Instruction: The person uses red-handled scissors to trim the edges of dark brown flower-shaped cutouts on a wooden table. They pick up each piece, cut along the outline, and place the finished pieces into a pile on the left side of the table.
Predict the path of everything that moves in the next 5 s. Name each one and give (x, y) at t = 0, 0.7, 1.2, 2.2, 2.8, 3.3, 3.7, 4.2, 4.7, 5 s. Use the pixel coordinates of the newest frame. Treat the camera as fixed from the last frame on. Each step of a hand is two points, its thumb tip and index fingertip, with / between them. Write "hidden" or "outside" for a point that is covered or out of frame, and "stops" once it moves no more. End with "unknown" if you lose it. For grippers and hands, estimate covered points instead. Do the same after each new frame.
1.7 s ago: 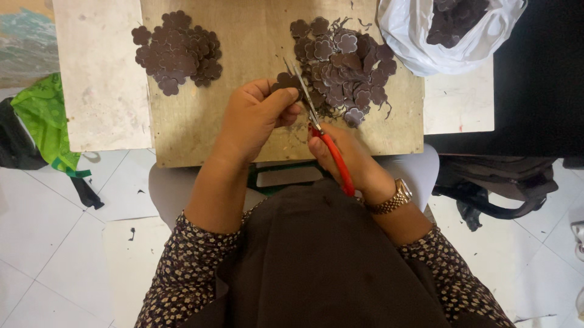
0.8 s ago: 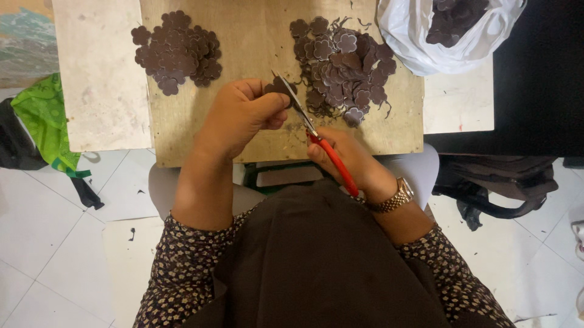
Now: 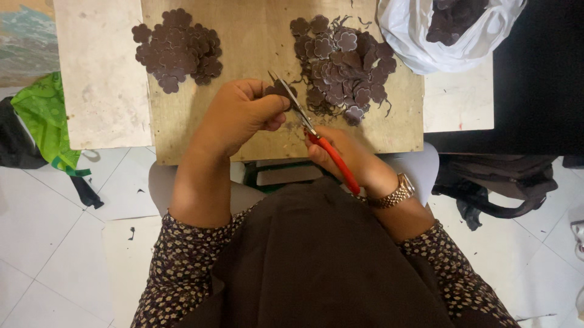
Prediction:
red-handled scissors: (310, 130) (313, 130) (322, 125) (324, 123) (325, 122) (324, 119) (319, 125) (318, 125) (322, 119) (315, 128)
dark brown flower cutout: (281, 94) (287, 98) (297, 93) (308, 96) (309, 96) (305, 91) (299, 104) (297, 104) (290, 96) (290, 106)
left hand: (283, 98)/(284, 102) (286, 101)/(288, 107) (301, 98)/(303, 99) (304, 100)/(302, 93) (307, 96)/(303, 93) (301, 90)/(302, 88) (296, 97)/(295, 101) (296, 97)/(294, 102) (290, 90)/(288, 88) (289, 95)/(291, 95)
right hand: (306, 151)/(318, 153) (306, 156)/(319, 153) (318, 145)/(320, 149) (325, 144)/(311, 140) (320, 138)/(319, 144) (323, 135)/(319, 147) (322, 147)/(311, 148) (317, 145)/(318, 151) (318, 135)/(322, 147) (314, 151)/(317, 152)

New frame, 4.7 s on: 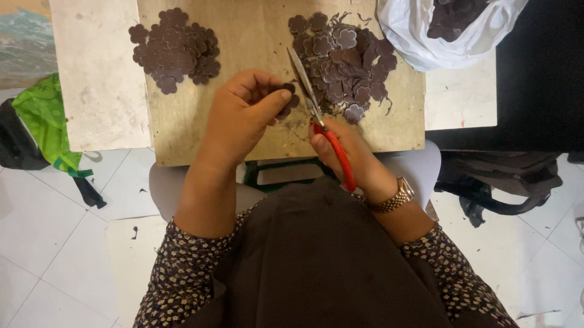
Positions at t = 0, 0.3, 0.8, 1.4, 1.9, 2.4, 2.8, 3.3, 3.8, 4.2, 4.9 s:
red-handled scissors: (318, 121) (312, 130) (308, 136) (308, 134) (310, 129) stops
dark brown flower cutout: (286, 98) (286, 108) (276, 116) (272, 114) (270, 96) (278, 96) (280, 95) (280, 94) (280, 94) (280, 94) (274, 95)
left hand: (285, 92)/(284, 90) (284, 97)/(287, 96) (278, 103)/(280, 109) (276, 104)/(275, 110) (278, 95)/(278, 99) (284, 94)/(284, 99) (285, 90)/(287, 95) (286, 89)/(287, 95) (286, 89)/(286, 95) (285, 88)/(286, 93) (280, 92)/(282, 96)
right hand: (314, 138)/(320, 149) (311, 154)/(314, 154) (308, 160)/(318, 161) (310, 154)/(320, 162) (306, 153)/(315, 154) (308, 149)/(312, 150) (308, 150)/(310, 149) (310, 146)/(312, 150) (307, 147)/(314, 151) (308, 145)/(311, 153) (307, 141)/(316, 158)

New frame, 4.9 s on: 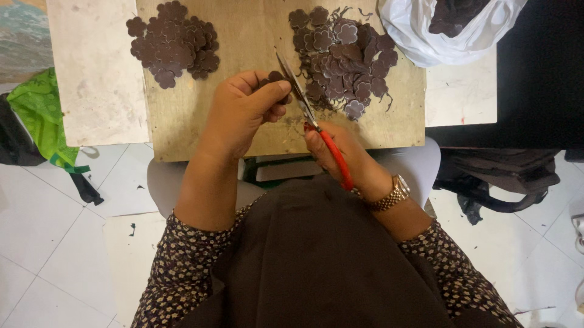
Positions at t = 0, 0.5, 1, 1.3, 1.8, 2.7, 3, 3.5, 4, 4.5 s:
red-handled scissors: (312, 121) (343, 108) (319, 127) (316, 130) (319, 133) (347, 94) (349, 83) (345, 88) (340, 91) (341, 98)
dark brown flower cutout: (276, 87) (288, 97) (279, 91) (287, 94) (287, 94) (314, 31) (315, 15) (317, 11) (313, 24) (316, 36)
left hand: (282, 84)/(283, 88) (283, 103)/(291, 95) (284, 100)/(286, 86) (293, 100)/(282, 79) (293, 99)/(277, 82) (317, 43)/(299, 11) (317, 27)/outside (319, 34)/(301, 5) (312, 39)/(297, 15) (316, 48)/(304, 26)
right hand: (309, 134)/(317, 152) (332, 110)/(329, 128) (308, 148)/(313, 146) (307, 154)/(312, 151) (310, 159)/(318, 153) (337, 118)/(346, 126) (341, 107)/(347, 120) (333, 115)/(339, 117) (333, 123)/(334, 123) (336, 138)/(333, 127)

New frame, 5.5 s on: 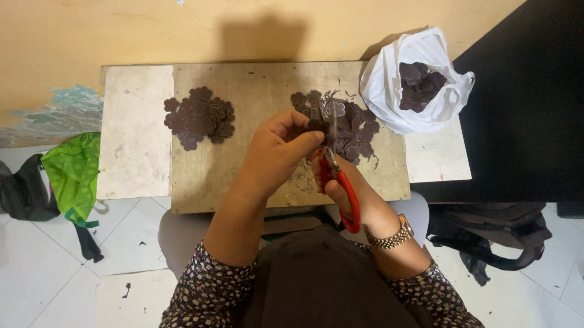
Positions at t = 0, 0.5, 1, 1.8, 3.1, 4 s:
left hand: (319, 135)/(318, 131) (322, 138)/(317, 137) (321, 138)/(314, 137) (308, 134)/(312, 124) (272, 160)/(227, 116) (268, 160)/(228, 118)
right hand: (333, 188)/(316, 179) (335, 186)/(314, 175) (334, 181)/(320, 178) (331, 174)/(318, 173) (315, 161)/(333, 155) (311, 161)/(332, 152)

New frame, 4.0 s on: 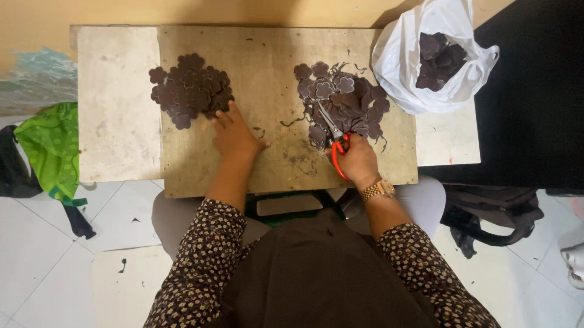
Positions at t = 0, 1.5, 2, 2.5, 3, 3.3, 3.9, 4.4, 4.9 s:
red-handled scissors: (337, 135) (413, 129) (423, 110) (489, 73) (492, 80) (497, 98) (403, 121) (407, 122) (408, 115)
dark brown flower cutout: hidden hidden (376, 105) (401, 80) (395, 103) (393, 92) (397, 46) (410, 50) (418, 42)
left hand: (272, 144)/(227, 95) (384, 131)/(384, 117) (369, 102)/(367, 98) (385, 94)/(387, 64) (367, 101)/(381, 96) (355, 89)/(358, 64) (381, 54)/(379, 47) (400, 62)/(386, 64) (407, 59)/(392, 64)
right hand: (321, 146)/(344, 137) (390, 124)/(398, 134) (395, 113)/(404, 118) (415, 90)/(443, 83) (433, 97)/(427, 95) (410, 105)/(438, 102) (371, 140)/(370, 131) (400, 142)/(363, 134) (406, 128)/(361, 117)

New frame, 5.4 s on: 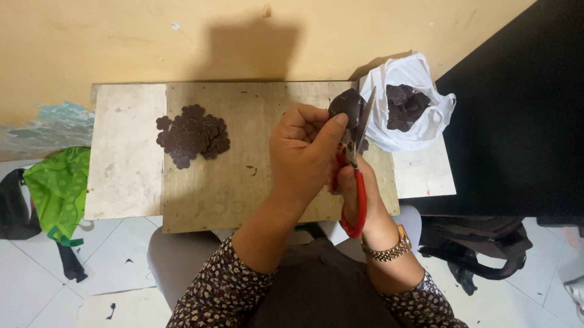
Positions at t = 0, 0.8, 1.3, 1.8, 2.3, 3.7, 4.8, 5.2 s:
red-handled scissors: (353, 157) (353, 159) (351, 161) (359, 165) (358, 164) (354, 162) (347, 164) (343, 166)
dark brown flower cutout: (347, 108) (345, 113) (343, 116) (351, 124) (348, 131) (339, 134) (328, 134) (320, 132)
left hand: (340, 117)/(331, 121) (336, 120)/(329, 123) (336, 124)/(327, 126) (347, 133)/(342, 130) (347, 136)/(347, 132) (337, 132)/(335, 133) (331, 129)/(330, 128) (324, 129)/(322, 130)
right hand: (350, 168)/(326, 167) (347, 171)/(334, 179) (346, 175)/(331, 179) (358, 182)/(334, 180) (350, 186)/(335, 179) (347, 173)/(341, 183) (340, 171)/(337, 185) (334, 172)/(331, 186)

